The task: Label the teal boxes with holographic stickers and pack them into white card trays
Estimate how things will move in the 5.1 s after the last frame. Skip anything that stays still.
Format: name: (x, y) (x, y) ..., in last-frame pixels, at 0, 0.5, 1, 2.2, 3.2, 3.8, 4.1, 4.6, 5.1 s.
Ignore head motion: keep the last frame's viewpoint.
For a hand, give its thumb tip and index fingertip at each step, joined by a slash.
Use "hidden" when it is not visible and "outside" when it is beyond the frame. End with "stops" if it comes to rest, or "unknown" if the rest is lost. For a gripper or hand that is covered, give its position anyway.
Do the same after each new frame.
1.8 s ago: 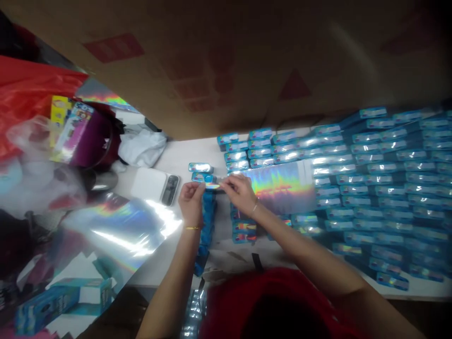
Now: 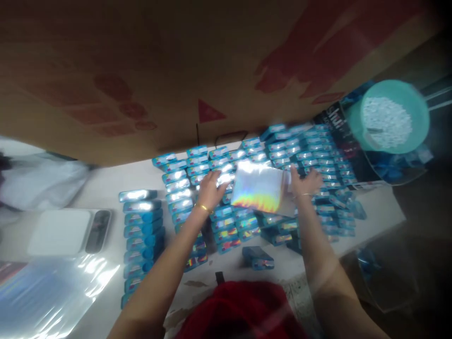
holographic sticker sheet: (261, 188) (246, 201) (218, 250) (219, 210) (219, 210) (222, 204) (222, 206) (227, 206) (227, 206)
holographic sticker strip: hidden hidden hidden hidden hidden hidden hidden (177, 241) (142, 243)
left hand: (228, 182)/(224, 172) (209, 196)/(198, 182) (222, 220)/(227, 210) (130, 225)/(128, 227) (136, 213)/(111, 205) (234, 180)/(236, 184) (238, 188)/(241, 189) (169, 240)/(160, 243) (125, 249)/(118, 251)
right hand: (286, 168)/(301, 169) (285, 178)/(281, 179) (237, 208)/(236, 214) (154, 220)/(159, 221) (161, 224)/(160, 224) (243, 185)/(240, 185) (244, 184)/(241, 184) (202, 231)/(197, 228) (151, 239)/(154, 240)

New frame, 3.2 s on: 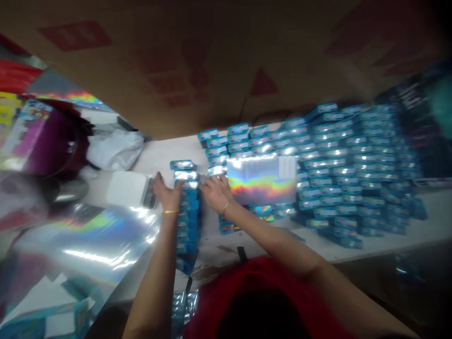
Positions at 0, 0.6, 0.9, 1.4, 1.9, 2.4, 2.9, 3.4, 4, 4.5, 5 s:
holographic sticker strip: hidden hidden hidden (227, 199) (194, 199) (192, 195) (190, 194) stops
holographic sticker strip: hidden hidden hidden hidden hidden hidden hidden hidden hidden (225, 204) (193, 213)
left hand: (188, 175)/(168, 166) (275, 156)/(276, 161) (279, 164)/(282, 166) (224, 195)/(215, 197) (184, 199)/(177, 201) (183, 195)/(182, 196) (187, 193)/(165, 188) (238, 166)/(238, 160) (272, 167)/(273, 167) (219, 204)/(209, 204) (183, 213)/(178, 214)
right hand: (207, 187)/(205, 188) (285, 161)/(280, 162) (285, 161)/(281, 162) (252, 192)/(243, 192) (205, 195)/(203, 198) (200, 195)/(203, 198) (201, 197)/(201, 199) (269, 166)/(263, 168) (281, 163)/(275, 167) (245, 203)/(238, 202) (204, 210)/(205, 215)

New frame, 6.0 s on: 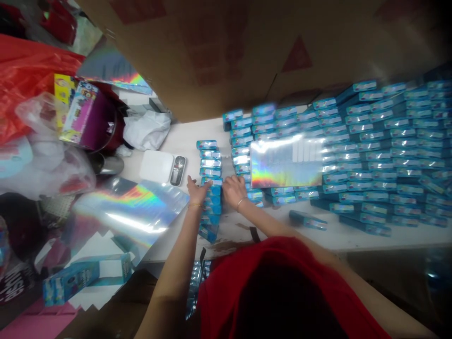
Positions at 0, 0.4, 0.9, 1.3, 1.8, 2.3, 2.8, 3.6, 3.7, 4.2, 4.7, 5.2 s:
holographic sticker sheet: (287, 162) (282, 161) (277, 166) (286, 162) (287, 164) (287, 164) (287, 164) (284, 164) (282, 166) (287, 165) stops
holographic sticker strip: hidden hidden hidden (291, 184) (220, 203) (215, 193) (214, 190) stops
holographic sticker strip: hidden hidden hidden hidden hidden hidden hidden hidden hidden (272, 201) (222, 218) (217, 202)
left hand: (211, 181)/(189, 175) (256, 147)/(255, 141) (286, 144)/(285, 146) (288, 180)/(284, 181) (211, 201)/(207, 203) (206, 192)/(206, 193) (208, 191)/(188, 182) (281, 143)/(280, 145) (280, 146)/(279, 145) (266, 198)/(258, 198) (215, 215)/(210, 216) (208, 202)/(207, 203)
right hand: (225, 189)/(223, 191) (288, 151)/(285, 149) (299, 150)/(297, 148) (305, 155)/(298, 151) (229, 201)/(232, 206) (224, 192)/(225, 196) (223, 197)/(221, 200) (293, 153)/(289, 158) (294, 153)/(288, 158) (294, 173)/(278, 174) (229, 215)/(232, 219) (226, 200)/(226, 203)

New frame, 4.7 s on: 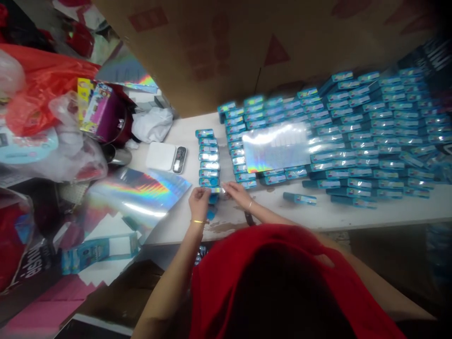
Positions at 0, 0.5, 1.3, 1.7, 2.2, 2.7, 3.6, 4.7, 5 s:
holographic sticker strip: (216, 190) (214, 182) (210, 181) hidden hidden hidden (209, 181) stops
holographic sticker strip: hidden hidden hidden hidden hidden (238, 176) (212, 191) hidden hidden
left hand: (210, 189)/(207, 191) (206, 182)/(205, 183) (206, 177)/(190, 169) (258, 127)/(261, 124) (266, 134)/(269, 136) (233, 175)/(228, 177) (205, 190)/(205, 191) (239, 142)/(240, 137) (256, 134)/(259, 136)
right hand: (222, 185)/(226, 192) (222, 180)/(222, 183) (215, 186)/(213, 185) (274, 132)/(271, 130) (274, 134)/(271, 134) (258, 159)/(249, 168) (220, 190)/(223, 193) (262, 138)/(261, 146) (266, 135)/(265, 141)

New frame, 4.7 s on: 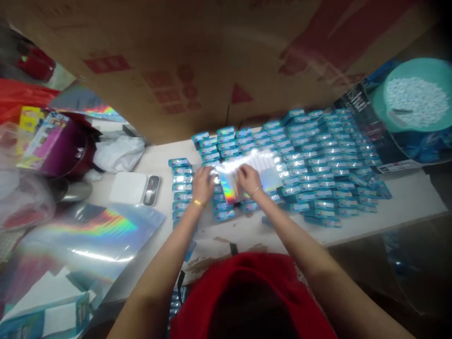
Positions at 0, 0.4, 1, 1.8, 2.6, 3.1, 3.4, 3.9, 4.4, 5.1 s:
holographic sticker strip: hidden hidden (222, 215) (186, 248) (187, 240) stops
holographic sticker strip: hidden hidden hidden hidden hidden hidden hidden hidden (174, 245) (183, 265)
left hand: (213, 176)/(214, 170) (230, 164)/(234, 166) (212, 211)/(207, 212) (179, 244)/(178, 246) (184, 236)/(168, 228) (180, 212)/(171, 204) (221, 167)/(223, 164) (231, 173)/(232, 172) (170, 242)/(164, 244) (179, 264)/(174, 265)
right hand: (236, 172)/(236, 179) (241, 166)/(240, 171) (238, 182)/(230, 191) (193, 245)/(201, 248) (197, 240)/(198, 238) (208, 216)/(208, 218) (236, 172)/(235, 176) (236, 171)/(235, 176) (204, 222)/(202, 210) (189, 269)/(196, 267)

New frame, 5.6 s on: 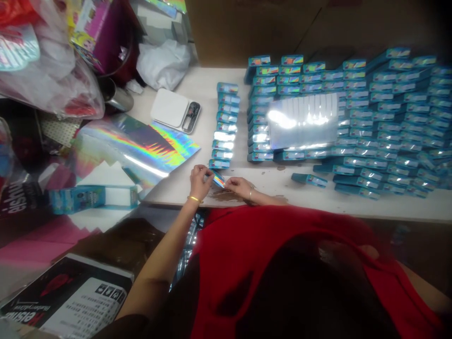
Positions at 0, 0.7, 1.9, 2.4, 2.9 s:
holographic sticker sheet: (304, 121) (304, 121) (304, 121) (279, 118) (25, 164)
left hand: (213, 175)/(212, 176) (215, 176)/(206, 165) (259, 143)/(249, 138) (247, 120)/(243, 125) (36, 185)/(19, 193)
right hand: (223, 185)/(227, 188) (220, 189)/(227, 188) (289, 162)/(283, 169) unknown

